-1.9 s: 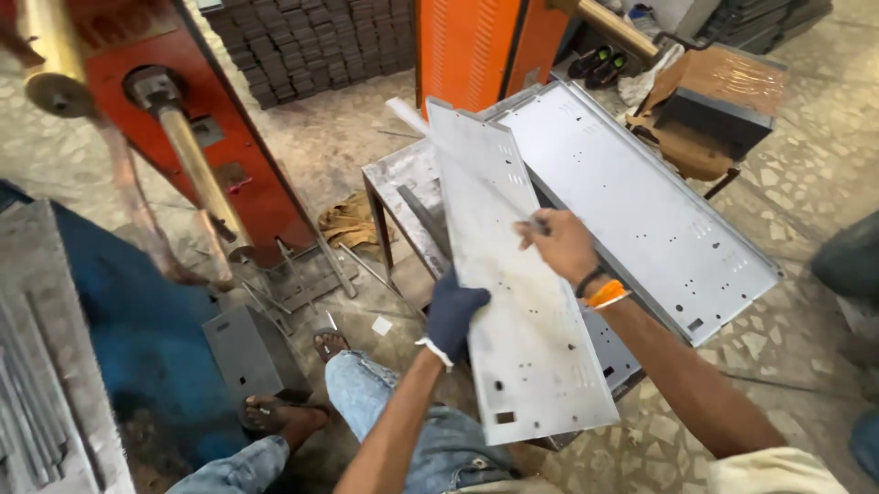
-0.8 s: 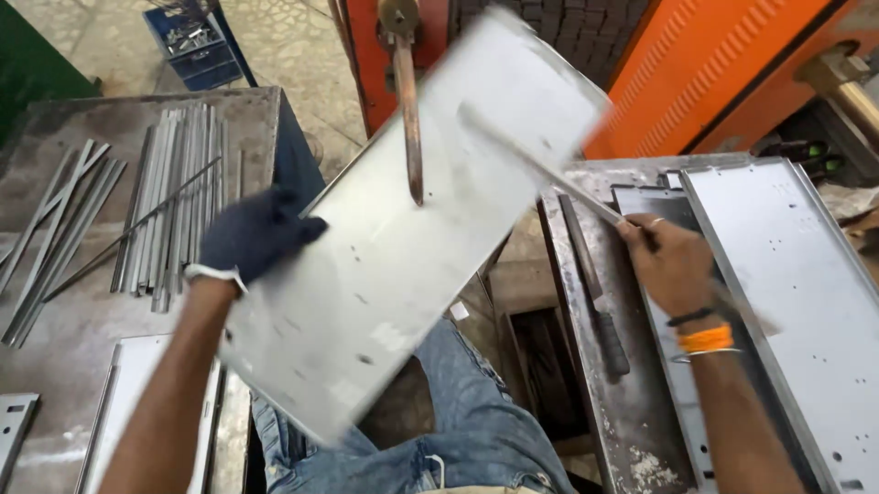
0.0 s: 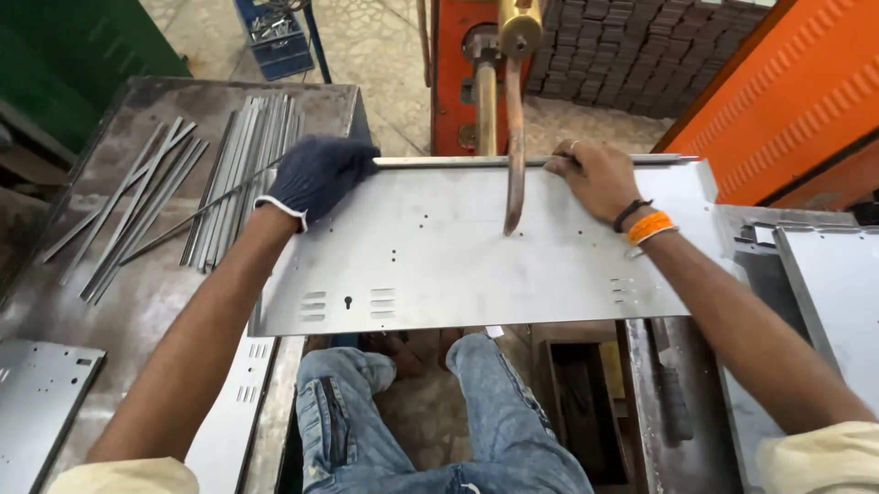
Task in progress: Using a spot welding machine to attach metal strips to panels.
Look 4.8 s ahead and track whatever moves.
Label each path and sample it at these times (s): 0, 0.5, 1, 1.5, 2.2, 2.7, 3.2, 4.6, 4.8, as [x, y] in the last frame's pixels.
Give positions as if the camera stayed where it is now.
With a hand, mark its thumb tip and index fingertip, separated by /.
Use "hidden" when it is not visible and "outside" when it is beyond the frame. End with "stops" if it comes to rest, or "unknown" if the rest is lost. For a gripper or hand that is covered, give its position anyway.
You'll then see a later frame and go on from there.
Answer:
perforated grey sheet metal panel: [488, 247] [498, 253] [493, 252] [507, 250] [494, 245] [494, 243] [497, 236] [494, 246] [508, 304]
long metal guide bar: [529, 162] [554, 181] [551, 176] [551, 175] [514, 162] [522, 162] [505, 162] [509, 167] [522, 217]
thin metal strip: hidden hidden hidden [276, 329] [393, 231] [529, 167] [515, 165] [523, 171] [533, 220]
left hand: [365, 163]/[369, 154] [268, 248]/[262, 246] [293, 298]/[286, 299] [275, 295]/[275, 295] [232, 247]/[230, 240] [372, 176]/[348, 175] [324, 170]/[323, 161] [341, 174]/[336, 170] [350, 219]/[343, 214]
right hand: [549, 165]/[562, 152] [580, 202]/[582, 193] [581, 198]/[581, 189] [579, 188]/[577, 180] [549, 161]/[540, 154] [538, 169]/[544, 165] [537, 164]/[537, 152] [528, 171]/[544, 174] [544, 215]/[564, 222]

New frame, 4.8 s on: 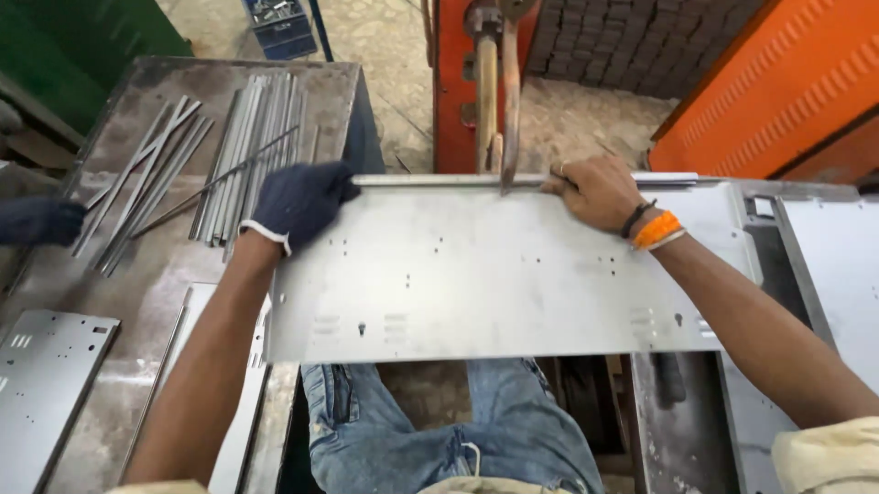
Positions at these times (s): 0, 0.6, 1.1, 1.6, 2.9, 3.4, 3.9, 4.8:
perforated grey sheet metal panel: [508, 268] [520, 268] [599, 268] [647, 269] [467, 273] [416, 281] [408, 274] [334, 276]
long metal guide bar: [522, 181] [533, 183] [599, 186] [644, 184] [482, 189] [424, 195] [416, 190] [342, 194]
thin metal strip: [533, 184] [542, 187] [606, 191] [650, 189] [489, 194] [430, 200] [423, 195] [348, 199]
left hand: [353, 184]/[346, 180] [367, 189]/[360, 180] [433, 187]/[422, 186] [469, 179]/[465, 164] [346, 192]/[333, 170] [470, 191]/[461, 188] [472, 190]/[453, 187] [397, 198]/[375, 199]
right hand: [544, 180]/[565, 187] [557, 191]/[572, 192] [606, 201]/[641, 205] [636, 196]/[687, 203] [564, 190]/[588, 197] [532, 192]/[548, 195] [533, 192]/[540, 187] [519, 208]/[517, 181]

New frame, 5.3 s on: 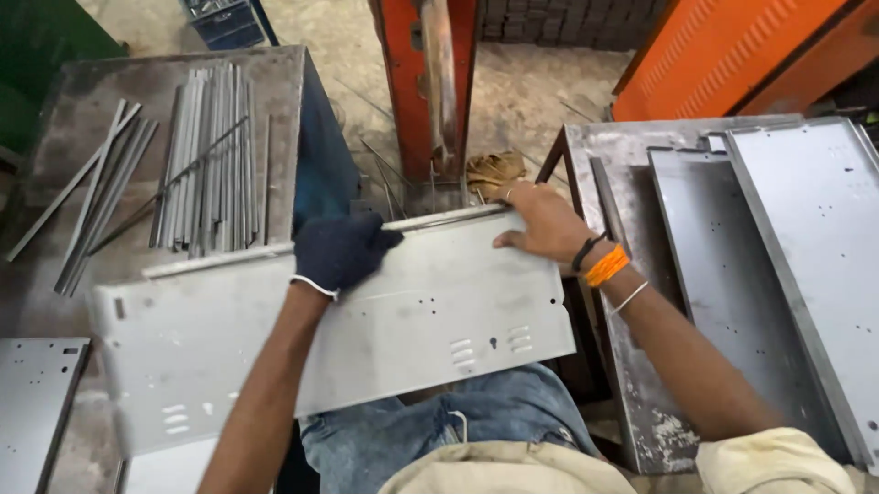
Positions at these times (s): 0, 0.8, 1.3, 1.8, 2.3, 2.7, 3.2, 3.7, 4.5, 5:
perforated grey sheet metal panel: [336, 327] [365, 345] [329, 354] [109, 458] [206, 355] stops
perforated grey sheet metal panel: [817, 261] [817, 261] [817, 261] [817, 261] [817, 261] [817, 261] outside [810, 316] [512, 209] [453, 168]
long metal guide bar: [336, 240] [367, 279] [527, 251] [477, 293] [497, 307] [759, 286] [823, 316] [719, 239] [609, 155] [693, 161]
thin metal strip: [343, 244] [374, 283] [329, 282] [31, 451] hidden hidden hidden hidden hidden hidden
left hand: [399, 235]/[373, 239] [408, 286]/[398, 263] [362, 280]/[347, 276] [54, 380]/[54, 379] [460, 281]/[472, 287] [651, 318]/[654, 313] [680, 337]/[683, 340] [738, 340]/[732, 321] [456, 261]/[445, 226] [343, 188]/[312, 130]
right hand: [492, 246]/[492, 199] [457, 273]/[461, 242] [580, 254]/[591, 246] [510, 306]/[512, 307] [518, 332]/[534, 335] [766, 319]/[769, 310] [804, 310]/[816, 303] [727, 277]/[720, 279] [584, 205]/[575, 185] [673, 149]/[671, 147]

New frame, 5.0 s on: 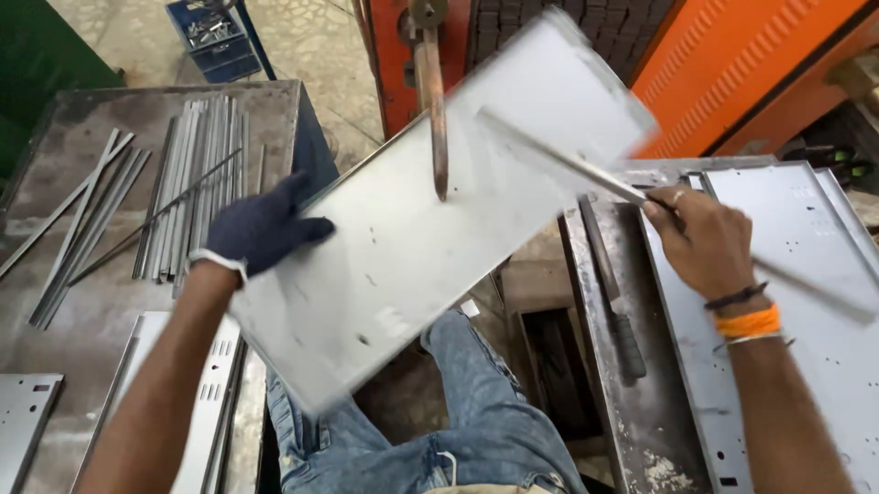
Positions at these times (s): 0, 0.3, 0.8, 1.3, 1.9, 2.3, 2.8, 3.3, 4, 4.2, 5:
perforated grey sheet metal panel: [439, 213] [423, 216] [433, 202] [400, 202] [413, 197] [425, 199] [432, 207] [435, 201] [425, 203] [425, 201] [441, 197]
long metal guide bar: [666, 210] [527, 157] [456, 119] [482, 139] [485, 137] [447, 126] [437, 127] [440, 126] [423, 125] [422, 125] [433, 124]
thin metal strip: [261, 172] hidden hidden hidden [255, 283] [168, 205] [389, 174] [450, 128] [434, 126] [433, 125] [447, 124]
left hand: [333, 229]/[305, 172] [328, 215]/[314, 120] [298, 130]/[306, 120] [215, 238]/[207, 236] [266, 262]/[260, 263] [87, 333]/[95, 323] [261, 189]/[250, 184] [272, 137]/[269, 139] [254, 152]/[251, 140] [249, 151]/[247, 131] [265, 147]/[271, 134]
right hand: [647, 199]/[646, 196] [519, 163]/[522, 154] [466, 124]/[479, 119] [486, 143]/[501, 144] [491, 143]/[500, 142] [461, 125]/[470, 123] [456, 121]/[460, 117] [465, 123]/[464, 115] [460, 125]/[463, 120] stops

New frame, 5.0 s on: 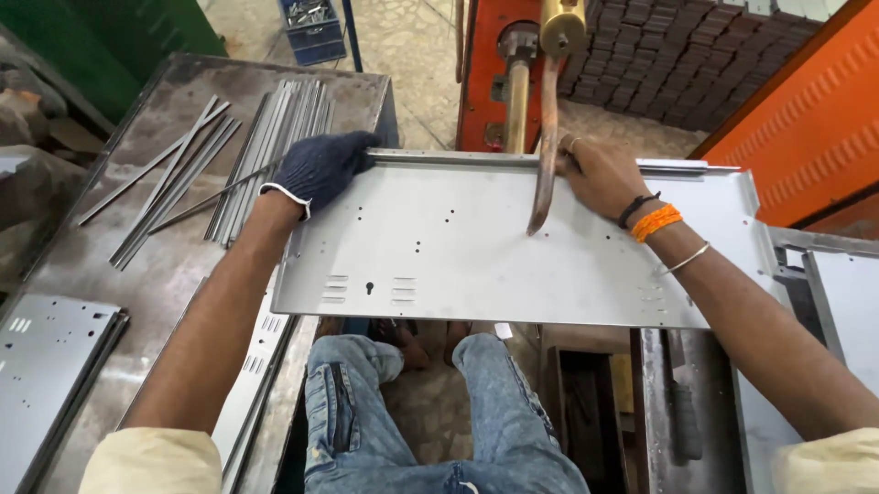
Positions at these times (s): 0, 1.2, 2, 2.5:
perforated grey sheet metal panel: [529, 240] [540, 328] [624, 329] [700, 335]
long metal guide bar: [536, 162] [561, 235] [631, 238] [704, 240]
thin metal strip: [552, 166] [571, 241] [641, 243] [711, 246]
left hand: [364, 156]/[371, 144] [378, 226]/[379, 216] [450, 229]/[451, 218] [505, 177]/[515, 160]
right hand: [557, 163]/[563, 157] [580, 236]/[596, 240] [632, 242]/[671, 246] [704, 245]/[759, 259]

